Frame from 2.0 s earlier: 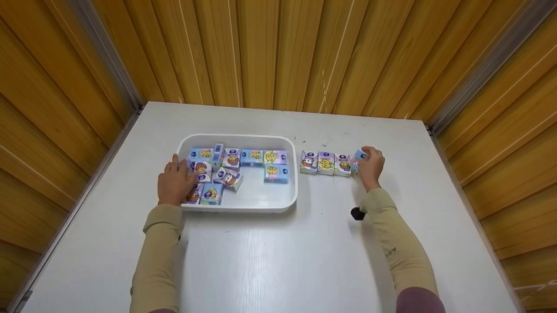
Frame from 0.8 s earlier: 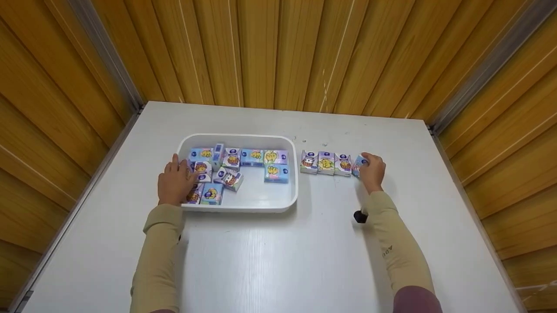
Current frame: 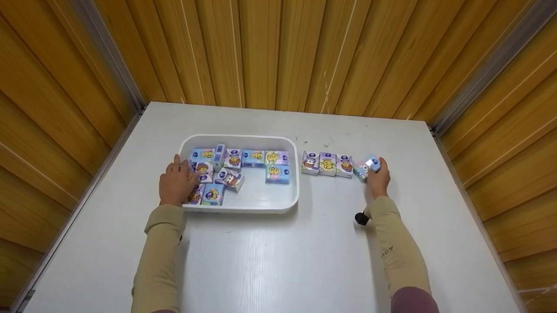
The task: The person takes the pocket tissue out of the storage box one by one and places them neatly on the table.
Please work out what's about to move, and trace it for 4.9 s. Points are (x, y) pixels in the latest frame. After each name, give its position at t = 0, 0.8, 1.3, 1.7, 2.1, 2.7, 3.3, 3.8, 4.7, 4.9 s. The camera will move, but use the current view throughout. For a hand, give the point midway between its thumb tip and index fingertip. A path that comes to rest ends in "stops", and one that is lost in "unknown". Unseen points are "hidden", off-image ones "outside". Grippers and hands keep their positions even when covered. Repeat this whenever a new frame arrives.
right hand: (382, 166) (380, 171) (374, 169) (367, 158) (340, 150) (293, 165) (283, 174) stops

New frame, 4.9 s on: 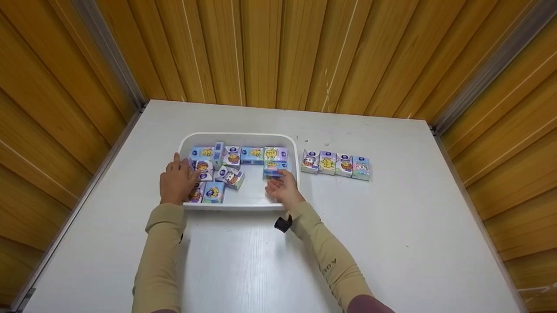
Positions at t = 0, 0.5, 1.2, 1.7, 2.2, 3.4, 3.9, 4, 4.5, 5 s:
blue tissue pack with yellow cartoon character: (275, 170) (276, 170) (274, 166) (267, 170) (282, 155) (370, 161) (381, 169) (380, 170) (378, 169) (376, 167)
right hand: (280, 175) (289, 171) (286, 167) (282, 172) (295, 159) (384, 162) (397, 170) (396, 171) (392, 175) (386, 173)

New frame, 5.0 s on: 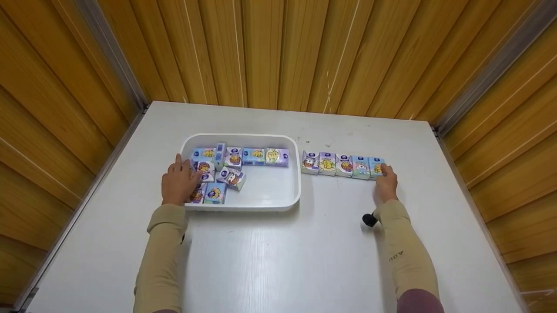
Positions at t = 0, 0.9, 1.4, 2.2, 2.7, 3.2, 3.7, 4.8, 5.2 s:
right hand: (387, 174) (371, 160) (344, 156) (287, 170) (261, 182) (243, 188) (233, 192) (228, 185) (224, 187)

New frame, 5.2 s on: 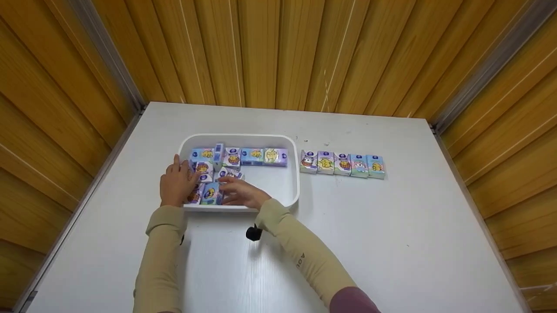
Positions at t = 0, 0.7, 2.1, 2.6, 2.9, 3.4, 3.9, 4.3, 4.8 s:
blue tissue pack with yellow and purple cartoon: (212, 193) (219, 194) (265, 162) (310, 159) (310, 170) (309, 178) stops
right hand: (222, 187) (222, 194) (275, 159) (321, 157) (321, 171) (319, 180) (319, 183) stops

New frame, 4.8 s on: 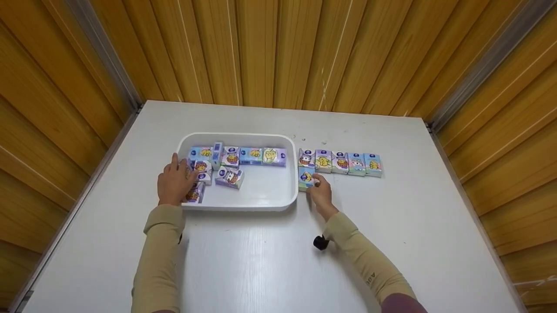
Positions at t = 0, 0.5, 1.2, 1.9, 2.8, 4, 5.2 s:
right hand: (315, 185) (316, 179) (297, 165) (272, 168) (247, 177) (245, 174) (237, 183)

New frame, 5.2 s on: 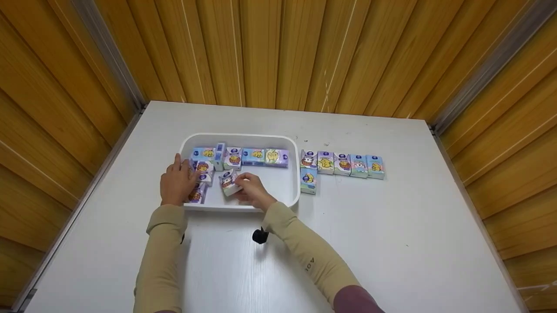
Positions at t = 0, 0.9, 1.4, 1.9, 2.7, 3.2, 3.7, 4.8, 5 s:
purple tissue pack with white cartoon character: (231, 183) (245, 169) (268, 162) (297, 160) (327, 176) (325, 184) (325, 183) hidden hidden
right hand: (239, 184) (260, 180) (284, 173) (313, 167) (337, 184) (336, 190) (336, 190) (313, 182) (304, 188)

